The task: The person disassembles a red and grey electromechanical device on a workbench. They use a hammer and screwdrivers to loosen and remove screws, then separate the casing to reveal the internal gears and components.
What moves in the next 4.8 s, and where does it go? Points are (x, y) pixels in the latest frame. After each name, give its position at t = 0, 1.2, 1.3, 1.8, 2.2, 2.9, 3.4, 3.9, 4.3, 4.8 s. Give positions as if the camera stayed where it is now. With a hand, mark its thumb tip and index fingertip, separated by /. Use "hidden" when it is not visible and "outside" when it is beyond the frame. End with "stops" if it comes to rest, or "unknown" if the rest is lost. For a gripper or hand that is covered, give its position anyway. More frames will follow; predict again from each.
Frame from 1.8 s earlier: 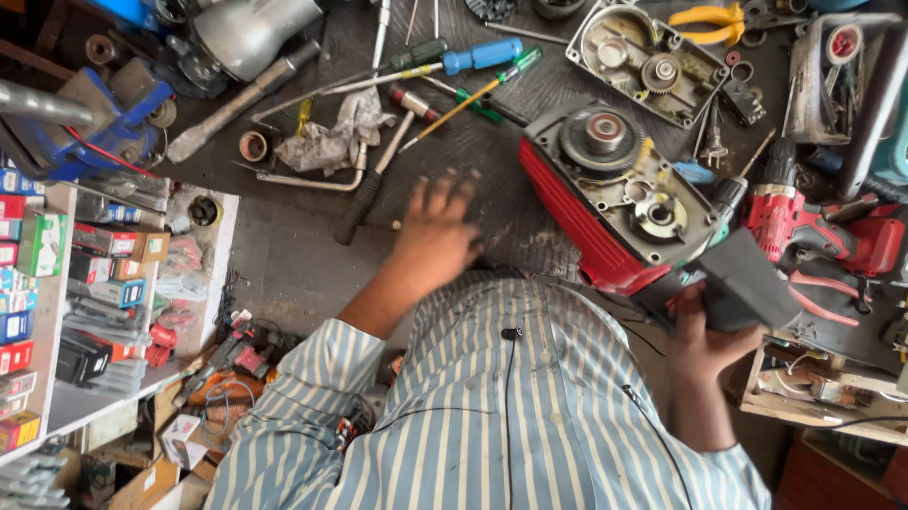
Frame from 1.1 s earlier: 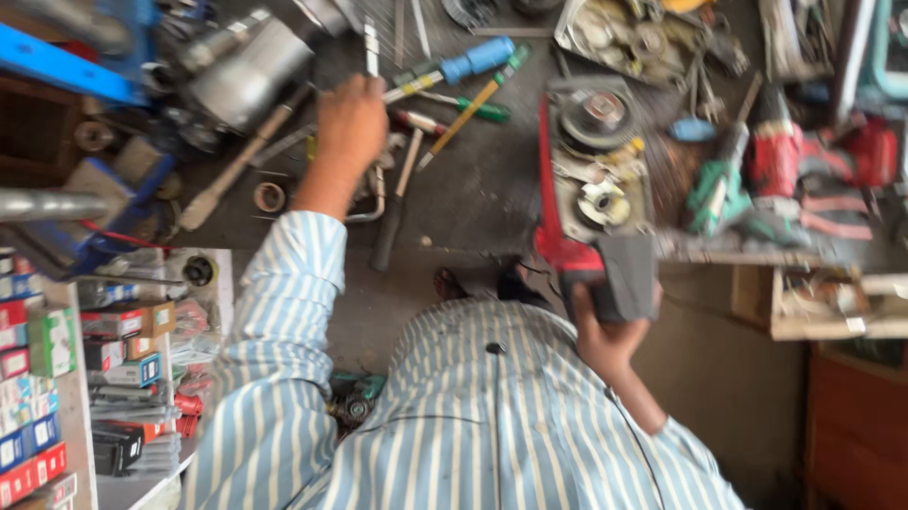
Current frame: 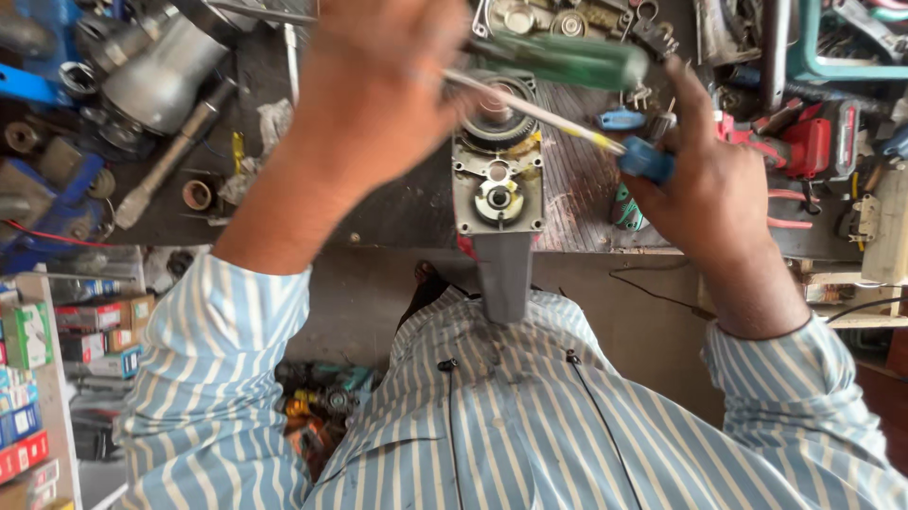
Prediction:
blue-handled screwdriver: (589, 136) (687, 186) (694, 184) (717, 192) (688, 190) (667, 210) (664, 210) (658, 190) (665, 203) (654, 209)
long dark green-handled screwdriver: (433, 38) (343, 275) (344, 272) (347, 224) (340, 206) (340, 230) (346, 232) (335, 204) (341, 213) (350, 219)
left hand: (447, 97)/(417, 36) (302, 334)/(317, 290) (300, 323)/(317, 281) (282, 253)/(317, 225) (294, 226)/(315, 203) (330, 231)/(281, 229) (335, 231)/(283, 232) (326, 218)/(274, 217) (330, 218)/(279, 217) (347, 223)/(299, 224)
right hand: (627, 164)/(667, 101) (737, 211)/(745, 172) (744, 205)/(749, 164) (754, 220)/(756, 178) (733, 217)/(751, 168) (702, 207)/(760, 193) (687, 208)/(749, 191) (694, 205)/(760, 184) (682, 212)/(748, 202) (682, 215)/(739, 210)

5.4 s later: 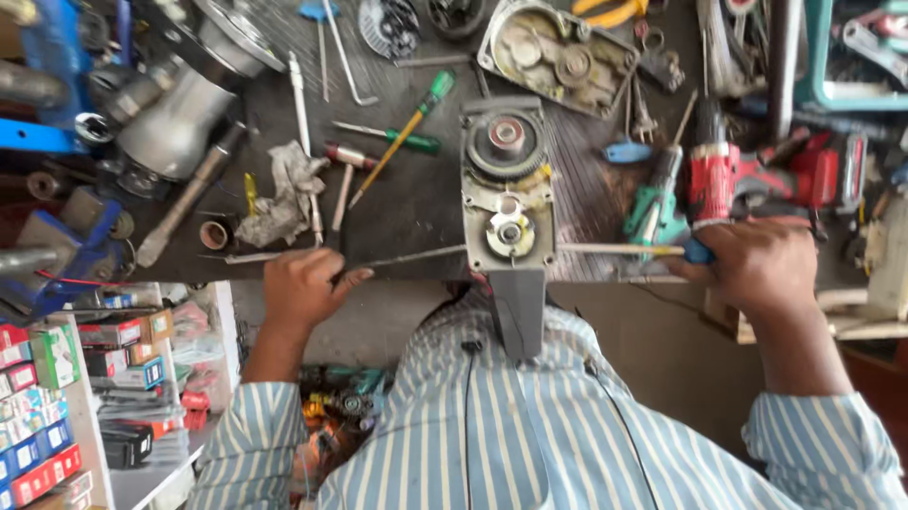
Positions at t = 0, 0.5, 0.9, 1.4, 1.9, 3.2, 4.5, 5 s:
red and grey motor housing: (514, 275) (514, 275) (514, 275) (550, 266) (575, 259) (563, 247) (538, 236) (538, 236)
grey metal gearbox plate with gears: (508, 183) (508, 183) (508, 183) (537, 223) (532, 222) (565, 141) (538, 135) (539, 186)
blue-handled screwdriver: (653, 249) (677, 214) (613, 205) stops
long dark green-handled screwdriver: (376, 264) (297, 187) (301, 161) stops
left hand: (362, 275)/(322, 278) (267, 236)/(254, 230) (367, 223)/(370, 182) (471, 253)/(575, 206) (485, 259)/(570, 162) (539, 221)/(562, 111) (508, 165)/(517, 108) (430, 141)/(449, 132)
right hand: (665, 261)/(705, 244) (669, 252)/(712, 249) (563, 318)/(597, 273) (570, 319)/(594, 243) (609, 301)/(602, 228) (622, 294)/(632, 226) (519, 223)/(533, 51) (554, 267)/(594, 151)

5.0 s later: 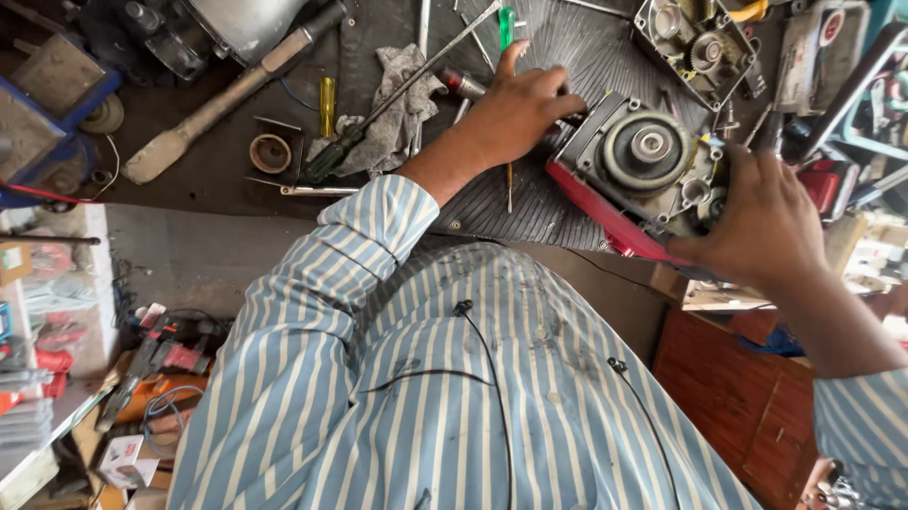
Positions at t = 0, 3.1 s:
left hand: (558, 94)/(585, 90) (612, 39)/(599, 16)

